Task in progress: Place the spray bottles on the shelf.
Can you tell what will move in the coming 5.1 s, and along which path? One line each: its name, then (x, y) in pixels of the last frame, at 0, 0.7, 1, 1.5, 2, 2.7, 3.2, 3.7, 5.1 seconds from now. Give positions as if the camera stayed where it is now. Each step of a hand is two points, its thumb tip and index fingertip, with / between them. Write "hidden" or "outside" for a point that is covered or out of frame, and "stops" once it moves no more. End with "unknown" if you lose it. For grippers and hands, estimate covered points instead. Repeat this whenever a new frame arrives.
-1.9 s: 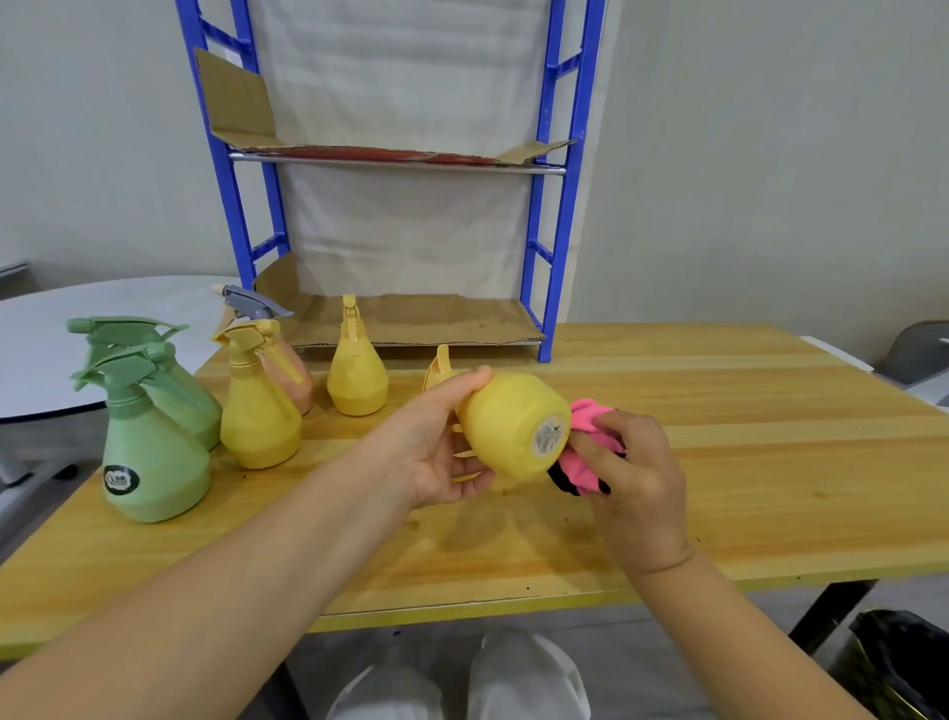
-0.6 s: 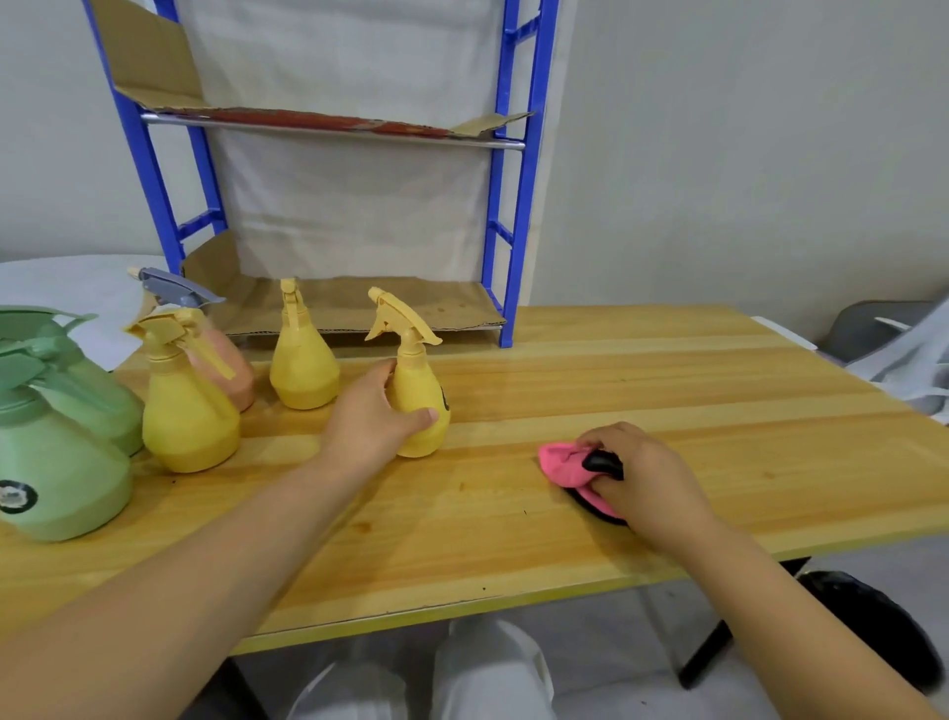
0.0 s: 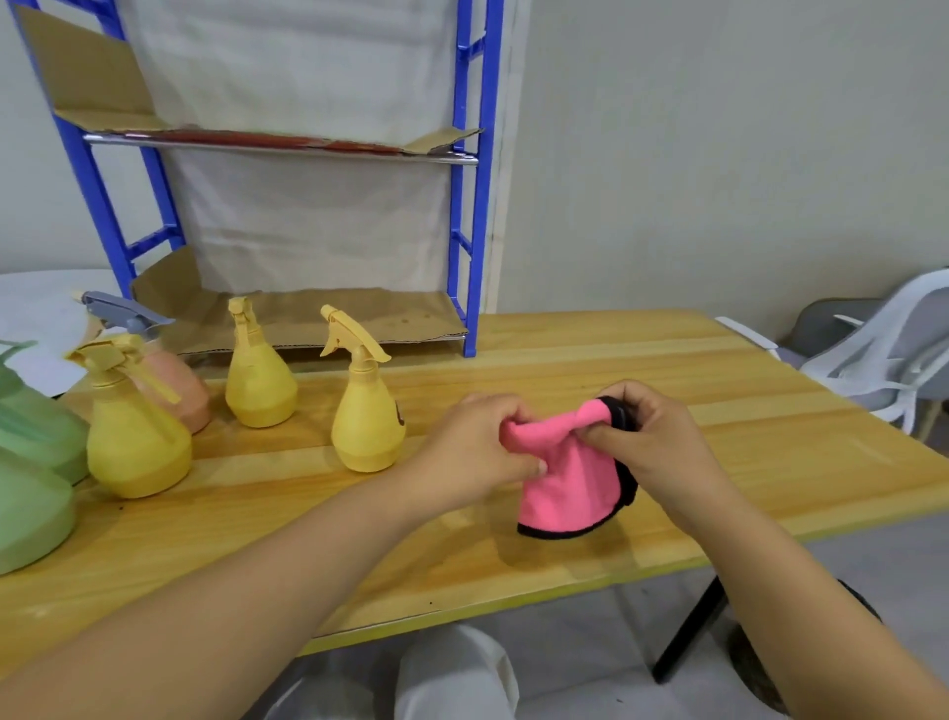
yellow spray bottle: (365, 411) (365, 411) (365, 411) (365, 411) (365, 411) (368, 408) (382, 345) (413, 276) (415, 277)
pink cloth with black trim: (571, 472) (633, 502) (633, 498) (640, 475) (618, 504) (613, 458) (613, 458) hidden hidden
yellow spray bottle: (258, 376) (258, 376) (258, 376) (258, 376) (258, 376) (262, 361) (289, 335) (347, 285) (344, 273)
left hand: (550, 468)/(545, 435) (599, 491)/(590, 480) (576, 495)/(622, 489) (576, 428)/(613, 434) (546, 510)/(579, 505) (280, 366)/(250, 337) (267, 302)/(266, 300) (328, 217)/(329, 230) (233, 257)/(228, 234)
right hand: (575, 429)/(585, 422) (649, 477)/(649, 458) (621, 520)/(652, 514) (671, 440)/(665, 444) (623, 523)/(613, 499) (336, 360)/(353, 337) (370, 274)/(386, 287) (403, 227)/(418, 241) (281, 306)/(284, 282)

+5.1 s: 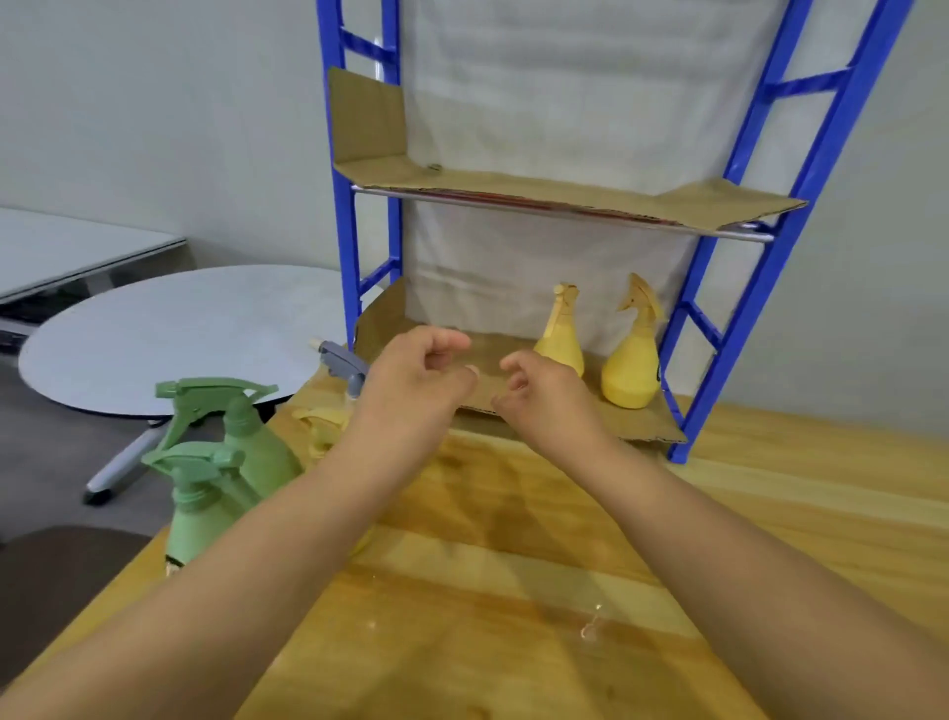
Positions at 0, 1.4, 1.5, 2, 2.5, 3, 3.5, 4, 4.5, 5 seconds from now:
yellow spray bottle: (329, 453) (329, 453) (329, 453) (329, 453) (307, 509) (431, 223) (545, 91) (542, 131) stops
pink spray bottle with gray nozzle: (351, 383) (465, 334) stops
green spray bottle: (203, 520) (203, 520) (203, 520) (203, 520) (210, 543) (325, 248) (418, 49) (461, 125) (458, 117) (458, 117)
left hand: (473, 362)/(472, 332) (312, 320)/(325, 314) (315, 320)/(326, 316) (248, 366)/(264, 362) (175, 480)/(191, 456) (269, 80)/(296, 65) outside (430, 16)/(475, 6) (411, 36)/outside (251, 300)/(275, 285)
right hand: (492, 393)/(499, 363) (475, 284)/(483, 285) (477, 292)/(483, 288) (401, 374)/(386, 396) (315, 420)/(317, 422) (474, 55)/(477, 76) outside (554, 1)/(568, 5) (556, 36)/outside (397, 203)/(417, 155)

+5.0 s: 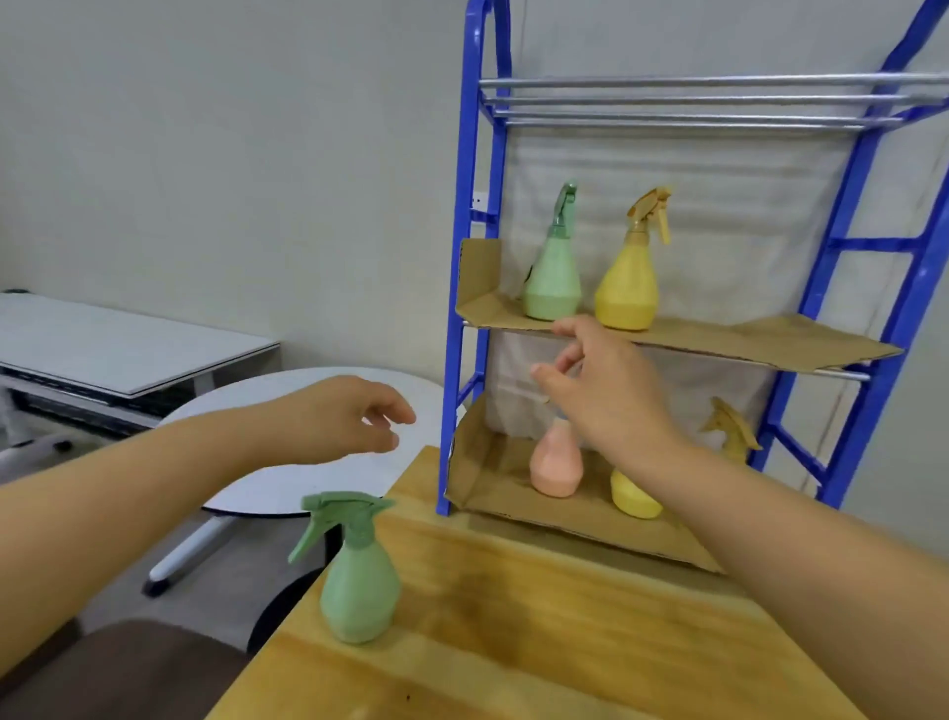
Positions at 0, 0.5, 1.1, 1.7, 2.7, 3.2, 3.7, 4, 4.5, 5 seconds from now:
pink spray bottle with gray nozzle: (558, 454) (558, 454) (558, 454) (558, 454) (558, 454) (555, 445) (533, 447) (519, 444) (522, 442) (527, 441)
green spray bottle: (359, 582) (351, 593) (677, 418) (754, 280) (732, 293) stops
left hand: (402, 434)/(421, 421) (337, 515)/(329, 515) (670, 298)/(642, 234) (566, 313)/(590, 293) (535, 448)/(550, 436) (527, 495)/(527, 496) (523, 510)/(518, 502) (522, 510)/(516, 501) (524, 505)/(525, 493) (530, 477)/(523, 457)
right hand: (532, 358)/(546, 319) (452, 501)/(462, 468) (674, 343)/(694, 342) (753, 222)/(782, 230) (668, 378)/(670, 356) (540, 471)/(570, 446) (525, 467)/(548, 443) (514, 466)/(530, 442) (528, 489)/(559, 439) (638, 503)/(653, 446)

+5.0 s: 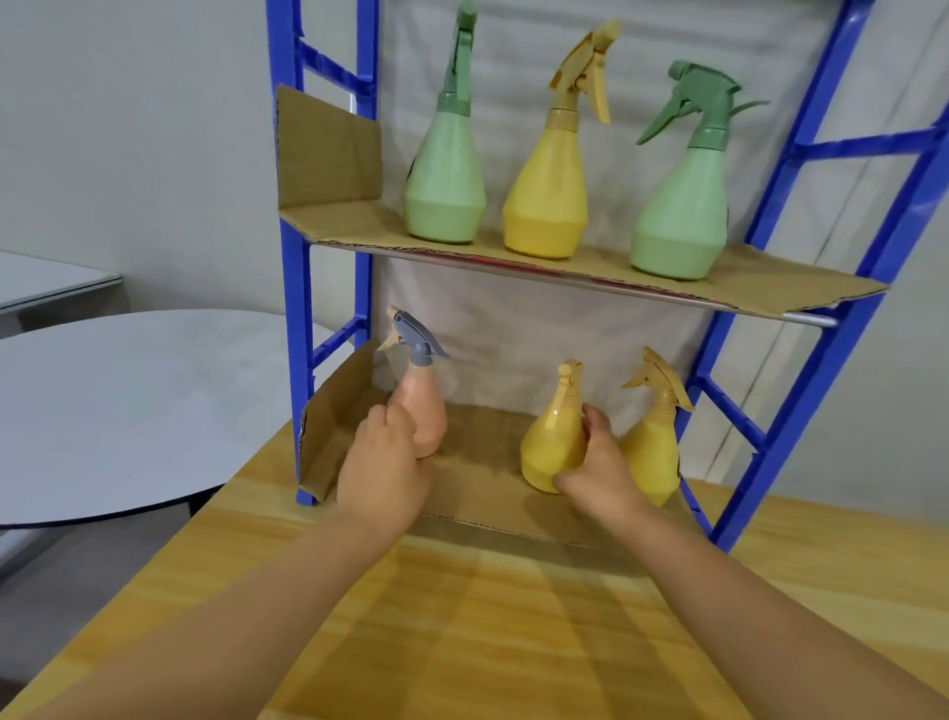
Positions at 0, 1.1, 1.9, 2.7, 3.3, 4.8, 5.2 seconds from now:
yellow spray bottle: (555, 439) (525, 422) (521, 415) (529, 419) stops
left hand: (419, 452)/(410, 425) (417, 435)/(391, 402) (424, 437)/(394, 400) (542, 469)/(503, 408) (536, 461)/(503, 414) (418, 214)/(401, 220) (397, 159)/(394, 164)
right hand: (554, 477)/(576, 404) (499, 451)/(550, 420) (490, 450)/(547, 425) (611, 464)/(684, 434) (614, 476)/(655, 434) (440, 191)/(475, 143) (405, 194)/(466, 126)

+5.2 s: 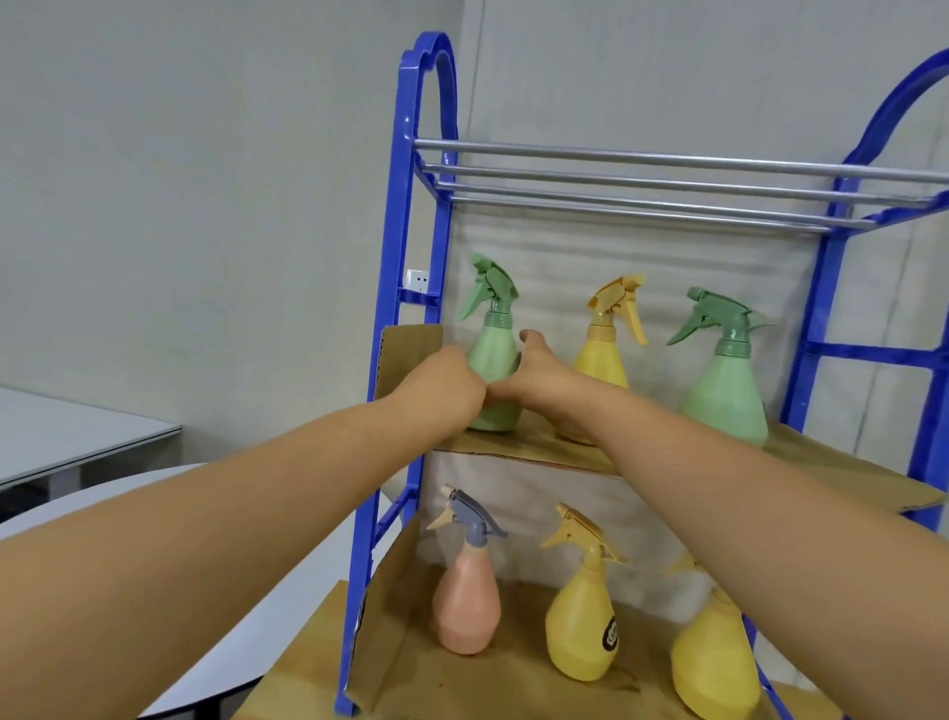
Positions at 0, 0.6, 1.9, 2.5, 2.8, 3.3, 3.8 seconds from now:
yellow spray bottle: (599, 362) (599, 362) (603, 386) (598, 383) (598, 382) (602, 382) (611, 384)
left hand: (469, 375)/(463, 373) (521, 375)/(499, 375) (517, 393)/(482, 369) (516, 392)/(478, 366) (517, 393)/(479, 367) (519, 392)/(481, 371) (636, 412)/(588, 374)
right hand: (470, 395)/(518, 333) (513, 396)/(533, 358) (579, 399)/(642, 348) (578, 416)/(640, 353) (587, 423)/(637, 362) (586, 428)/(633, 384) (687, 405)/(776, 369)

